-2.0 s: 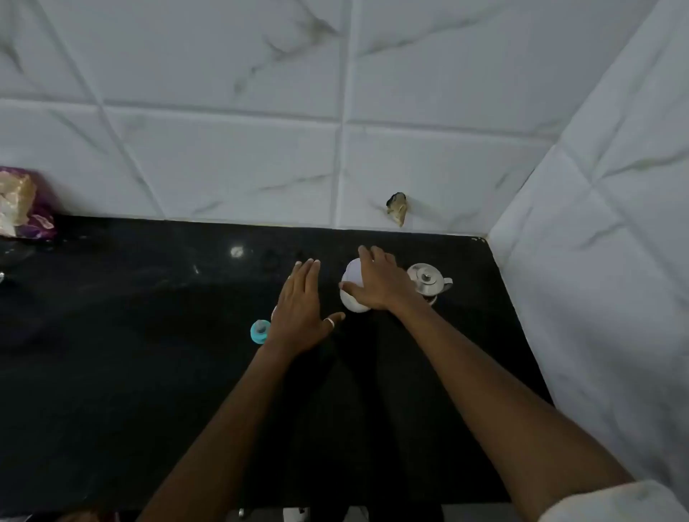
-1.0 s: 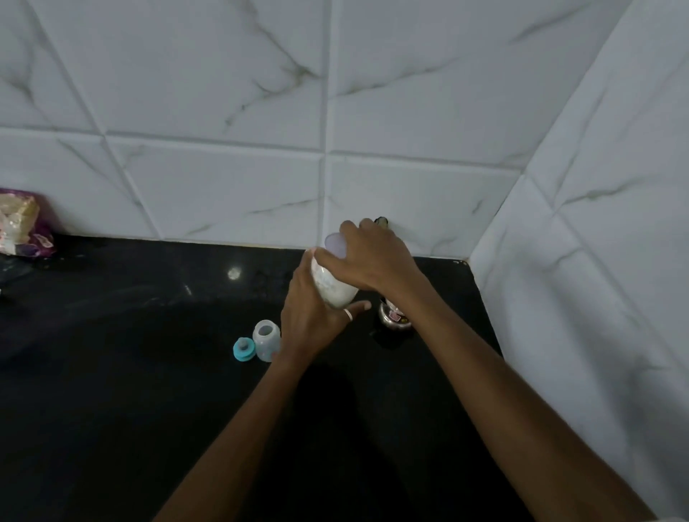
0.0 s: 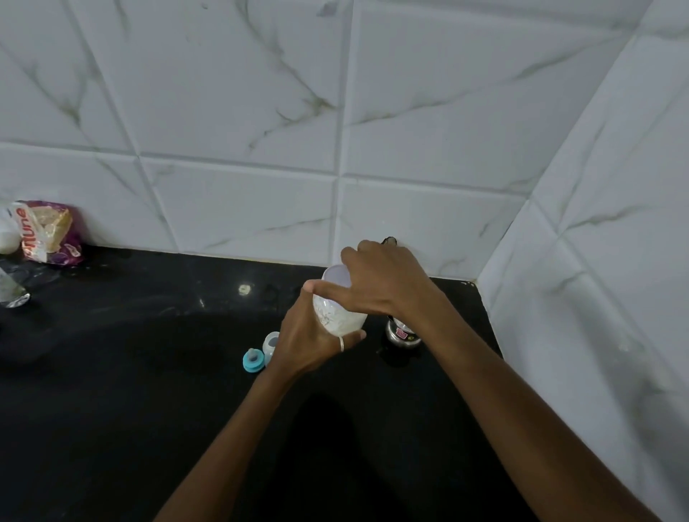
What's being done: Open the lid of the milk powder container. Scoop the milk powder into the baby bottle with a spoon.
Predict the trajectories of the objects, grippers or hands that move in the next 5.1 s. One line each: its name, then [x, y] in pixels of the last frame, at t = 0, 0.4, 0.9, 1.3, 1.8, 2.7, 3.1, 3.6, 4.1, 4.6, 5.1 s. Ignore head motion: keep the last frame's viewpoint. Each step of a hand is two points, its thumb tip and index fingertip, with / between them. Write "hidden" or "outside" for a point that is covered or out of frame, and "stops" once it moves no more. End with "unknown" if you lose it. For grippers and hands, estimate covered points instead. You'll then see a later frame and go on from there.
clear jar of milk powder: [340, 311] [338, 311] [332, 311] [328, 313] [327, 312] [331, 346] [335, 349] [328, 348] [320, 345] [327, 343] [328, 341]
round lavender jar lid: [340, 279] [339, 279] [338, 280] [335, 282] [341, 275] [399, 412] [403, 418] stops
left hand: [364, 333]/[331, 283] [365, 333]/[330, 284] [361, 332]/[333, 281] [353, 332]/[338, 301] [356, 336]/[343, 298] [358, 380]/[327, 325] [361, 382]/[339, 326] [352, 374]/[327, 324] [343, 372]/[310, 321] stops
right hand: [314, 284]/[353, 266] [318, 285]/[348, 261] [324, 299]/[329, 256] [323, 303]/[324, 254] [329, 291]/[338, 241] [384, 422]/[401, 391] [388, 363]/[395, 348] [340, 341]/[339, 322] [356, 355]/[350, 335] [359, 352]/[348, 346] [358, 338]/[351, 332]

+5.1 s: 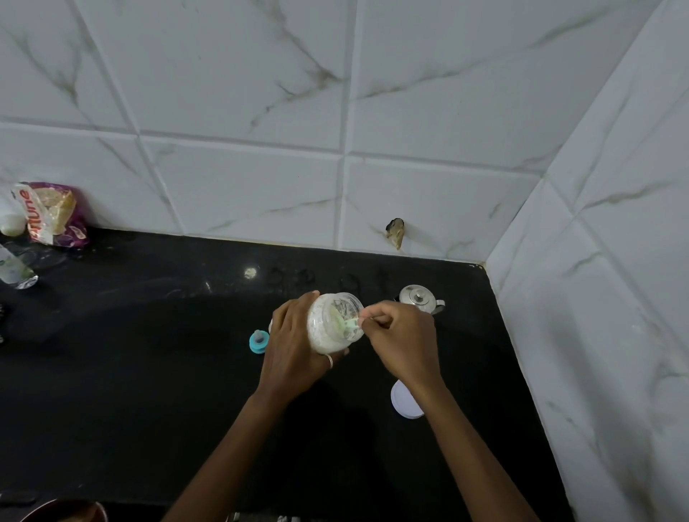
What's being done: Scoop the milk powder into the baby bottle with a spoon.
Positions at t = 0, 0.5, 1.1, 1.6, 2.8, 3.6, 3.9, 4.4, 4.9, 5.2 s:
clear jar of milk powder: [334, 323] [339, 319] [350, 317] [351, 322] stops
pale green measuring scoop: [350, 322] [367, 305] [390, 295] [380, 306] [342, 325] [337, 277] [331, 279] [323, 279] [320, 277] [316, 277]
clear baby bottle: [278, 330] [278, 330] [278, 330] [278, 330] [281, 331] [304, 302] [306, 301] [305, 297] stops
left hand: [348, 353]/[316, 298] [355, 349]/[323, 299] [370, 342]/[346, 304] [369, 351]/[326, 307] [292, 343]/[277, 323] [325, 315]/[294, 281] [327, 313]/[296, 280] [325, 307]/[292, 275] stops
right hand: [364, 319]/[357, 314] [392, 307]/[389, 301] [408, 302]/[409, 294] [396, 313]/[398, 305] [358, 331]/[360, 324] [364, 282]/[364, 273] [357, 283]/[353, 273] [356, 294]/[350, 284] [344, 293]/[341, 283] [342, 290]/[336, 283]

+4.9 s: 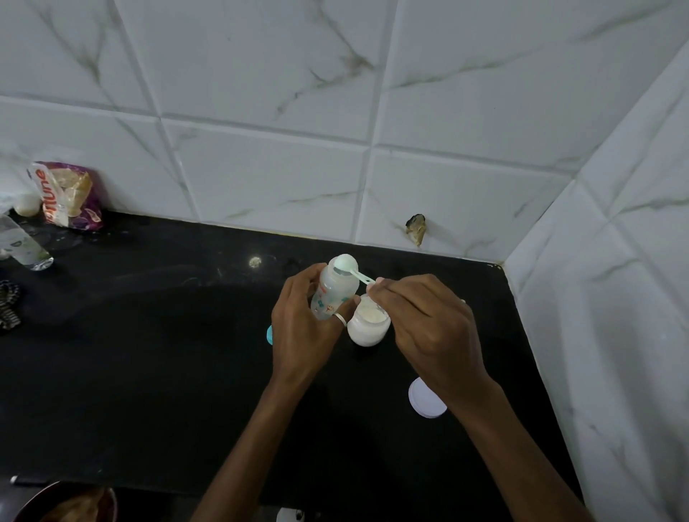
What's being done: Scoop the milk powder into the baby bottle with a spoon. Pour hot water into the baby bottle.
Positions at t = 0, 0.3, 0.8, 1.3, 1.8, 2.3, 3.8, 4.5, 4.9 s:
pale green measuring scoop: [356, 273] [352, 274] [381, 261] [377, 306] stops
clear baby bottle: [334, 291] [332, 290] [334, 293] [332, 314] [323, 322] [327, 323] [400, 347] [374, 336] [348, 318]
small steel kettle: [431, 296] [431, 296] [431, 296] [431, 296] [431, 296] [431, 296] [458, 304] [459, 309] [430, 301]
left hand: [352, 302]/[320, 268] [352, 303]/[320, 269] [353, 305]/[326, 276] [347, 328]/[325, 301] [338, 335]/[320, 308] [341, 338]/[322, 310] [414, 363]/[394, 330] [390, 352]/[370, 320] [363, 336]/[345, 302]
right hand: [386, 292]/[380, 281] [384, 288]/[376, 281] [409, 272]/[409, 263] [393, 296]/[385, 296] [379, 308]/[367, 307] [400, 302]/[399, 295] [453, 287]/[456, 305] [471, 278]/[460, 298] [450, 261]/[444, 275]

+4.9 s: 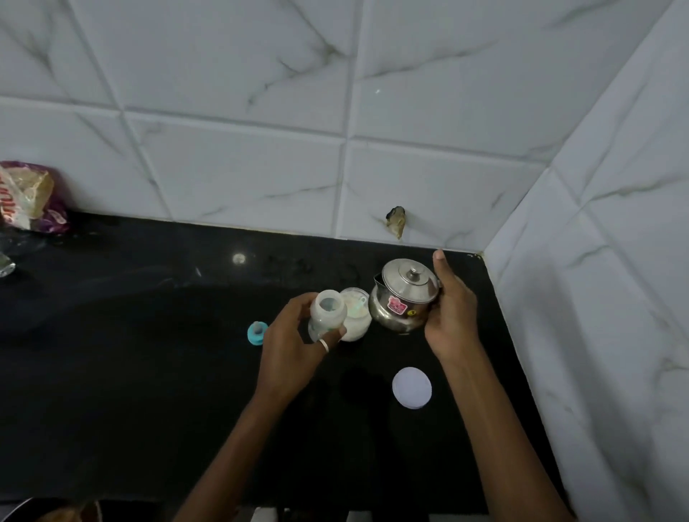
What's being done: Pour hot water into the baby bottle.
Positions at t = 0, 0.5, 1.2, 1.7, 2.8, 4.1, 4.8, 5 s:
clear baby bottle: [327, 315] [280, 329] [283, 328] [288, 327] [286, 329] [287, 323] stops
small steel kettle: [405, 296] [348, 321] [347, 303] [346, 296] [346, 293] [345, 287] stops
left hand: [343, 333]/[323, 299] [296, 351]/[278, 306] [303, 351]/[281, 306] [306, 347]/[283, 303] [304, 349]/[281, 304] [305, 343]/[281, 300] [308, 339]/[286, 297] [309, 339]/[287, 298]
right hand: [428, 254]/[423, 268] [368, 269]/[385, 303] [353, 245]/[382, 278] [347, 234]/[383, 268] [343, 233]/[376, 262] [339, 227]/[371, 254] stops

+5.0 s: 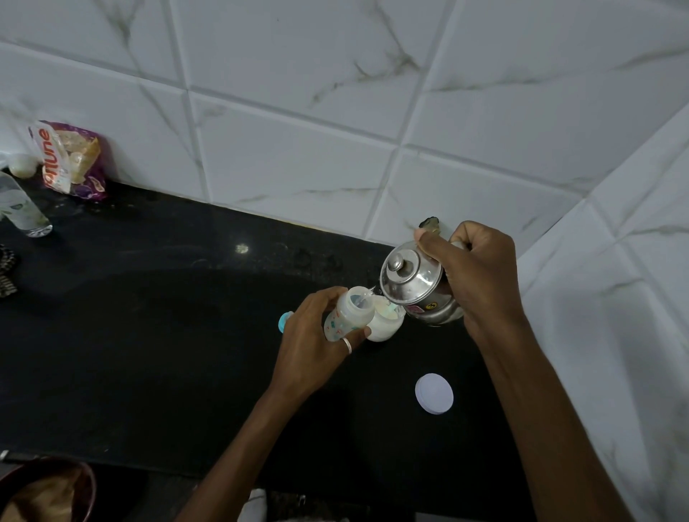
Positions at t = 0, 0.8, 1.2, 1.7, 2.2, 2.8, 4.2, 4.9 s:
clear baby bottle: [350, 313] [350, 316] [348, 316] [345, 312] [342, 316] [344, 323] [381, 301] [411, 298]
small steel kettle: [421, 284] [425, 285] [425, 285] [427, 281] [432, 280] [437, 283] [448, 295] [473, 298]
left hand: [366, 333]/[345, 292] [366, 337]/[346, 293] [363, 336]/[342, 294] [360, 331]/[341, 291] [355, 336]/[339, 297] [359, 343]/[344, 303] [396, 321]/[380, 277] [421, 314]/[410, 278]
right hand: [421, 227]/[454, 255] [426, 228]/[458, 259] [427, 225]/[461, 259] [431, 223]/[464, 254] [433, 222]/[467, 253] [440, 222]/[475, 254] [465, 248]/[486, 275] [489, 276]/[492, 282]

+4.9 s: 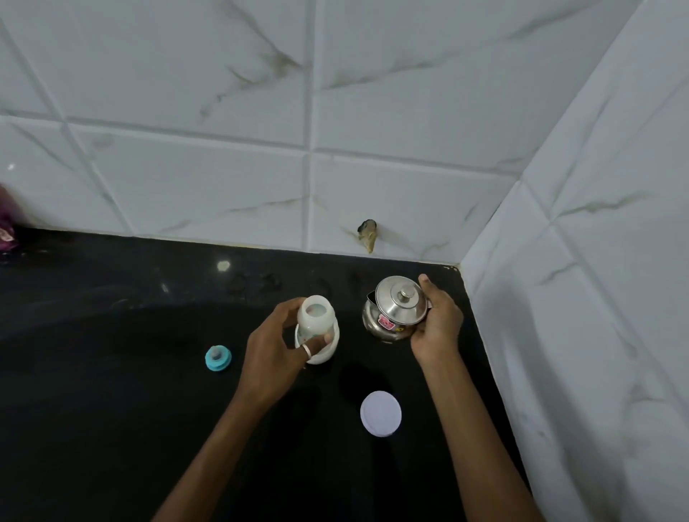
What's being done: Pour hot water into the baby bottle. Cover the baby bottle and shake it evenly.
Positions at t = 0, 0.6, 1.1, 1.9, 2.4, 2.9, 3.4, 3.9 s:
clear baby bottle: [315, 323] [315, 344] [322, 342] [237, 382] [142, 379] [138, 376] [148, 331] [195, 116]
small steel kettle: [395, 309] [385, 334] stops
blue bottle cap with nipple: [217, 357] [217, 357] [217, 357] [217, 357] [221, 356] [225, 360] [222, 294] [204, 23]
left hand: [328, 340]/[312, 301] [329, 362]/[308, 326] [335, 361]/[313, 323] [254, 399]/[234, 363] [161, 396]/[138, 362] [154, 390]/[136, 357] [166, 344]/[142, 306] [207, 97]/[180, 37]
right hand: [414, 281]/[417, 288] [398, 316]/[400, 321] [400, 314]/[400, 325] [309, 349]/[318, 334] [207, 371]/[214, 335] [221, 371]/[206, 349] [205, 309]/[190, 279] [202, 21]/outside

